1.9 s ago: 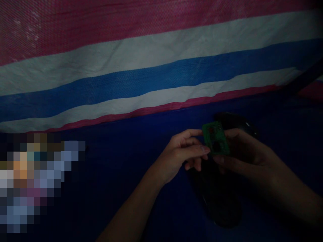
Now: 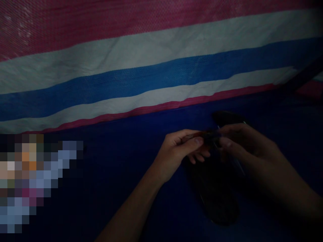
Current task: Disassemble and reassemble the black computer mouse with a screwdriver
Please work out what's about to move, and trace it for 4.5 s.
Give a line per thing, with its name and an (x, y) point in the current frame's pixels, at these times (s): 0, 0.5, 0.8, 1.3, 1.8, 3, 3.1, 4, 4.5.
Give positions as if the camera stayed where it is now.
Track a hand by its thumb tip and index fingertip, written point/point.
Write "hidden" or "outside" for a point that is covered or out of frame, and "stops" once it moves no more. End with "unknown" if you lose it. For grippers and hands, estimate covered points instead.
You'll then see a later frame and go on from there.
green and orange mouse circuit board: (208, 138) (204, 144) (205, 139) (203, 145) (204, 141) (203, 148) (203, 149) (217, 135) (204, 169)
left hand: (206, 138)/(207, 135) (201, 135)/(202, 138) (207, 138)/(201, 142) (204, 135)/(198, 139) (206, 140)/(201, 134) (209, 147)/(208, 147) (209, 148)/(207, 146) (183, 126)/(189, 131) (181, 124)/(184, 128)
right hand: (216, 141)/(215, 141) (206, 154)/(201, 140) (213, 143)/(212, 154) (206, 159)/(199, 138) (214, 151)/(207, 135) (213, 148)/(206, 138) (213, 150)/(207, 140) (219, 139)/(214, 135) (207, 157)/(199, 150)

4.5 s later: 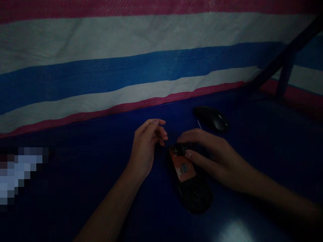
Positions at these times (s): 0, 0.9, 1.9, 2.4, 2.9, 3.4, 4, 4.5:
green and orange mouse circuit board: (182, 163) (196, 128) (182, 154) (180, 157) (177, 160) (177, 160) (180, 160) (182, 164)
black mouse bottom shell: (192, 186) (198, 187) (175, 171) (173, 170) stops
left hand: (160, 120)/(165, 124) (187, 161)/(197, 158) (172, 150)/(179, 138) (172, 148)/(180, 141) stops
right hand: (185, 151)/(178, 146) (199, 129)/(197, 131) (190, 147)/(191, 148) (188, 151)/(195, 154) (187, 155)/(195, 159) (186, 155)/(194, 158) (188, 156)/(194, 158) (188, 158)/(195, 158)

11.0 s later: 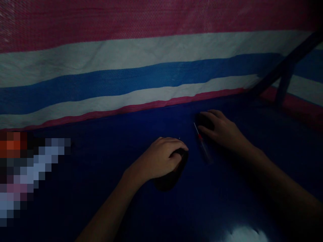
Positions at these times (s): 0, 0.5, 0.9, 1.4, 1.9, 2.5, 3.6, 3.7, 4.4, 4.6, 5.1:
black mouse bottom shell: (172, 171) (180, 171) (186, 178) (186, 178) (186, 178) hidden hidden hidden hidden hidden hidden
black mouse top shell: (207, 121) (190, 130) (181, 142) (197, 134) (173, 158) (176, 165) (176, 167) (178, 167) (185, 155) (184, 154) (182, 155)
left hand: (175, 154)/(190, 153) (165, 157)/(170, 150) (170, 141)/(173, 132) (201, 191)/(193, 149) (157, 144)/(158, 133) (142, 135)/(147, 132) (166, 147)/(170, 143) (168, 149)/(172, 145) (164, 131)/(175, 134) (166, 132)/(175, 138) (166, 136)/(172, 138)
right hand: (200, 125)/(200, 112) (185, 143)/(179, 116) (176, 160)/(174, 124) (195, 142)/(193, 115) (176, 175)/(179, 128) (177, 174)/(171, 156) (185, 177)/(171, 160) (185, 177)/(172, 161) (190, 166)/(181, 151) (182, 171)/(175, 147) (181, 169)/(171, 143)

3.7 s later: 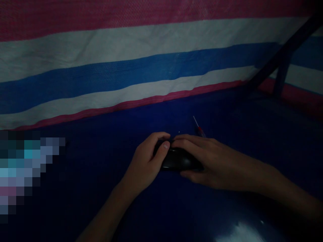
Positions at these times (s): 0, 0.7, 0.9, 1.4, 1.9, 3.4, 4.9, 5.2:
black mouse top shell: (178, 159) (185, 145) (184, 144) (183, 146) (181, 145) (180, 143) stops
left hand: (167, 142)/(172, 138) (162, 123)/(174, 127) (164, 124)/(174, 130) (165, 128)/(171, 131) (163, 128)/(170, 131) (162, 126)/(173, 130) (165, 129)/(171, 130) (165, 129)/(172, 130)
right hand: (186, 169)/(172, 154) (191, 158)/(181, 142) (183, 163)/(175, 139) (182, 161)/(171, 135) (178, 163)/(169, 133) (187, 126)/(178, 130) (184, 129)/(178, 133) (184, 129)/(177, 133)

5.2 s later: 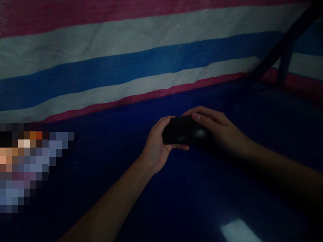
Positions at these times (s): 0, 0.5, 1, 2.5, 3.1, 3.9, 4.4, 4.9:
right hand: (190, 114)/(183, 119) (189, 114)/(182, 119) (190, 114)/(183, 120) (190, 113)/(183, 119) (189, 113)/(183, 119) (190, 114)/(183, 119) (193, 111)/(179, 112) (188, 144)/(178, 117)

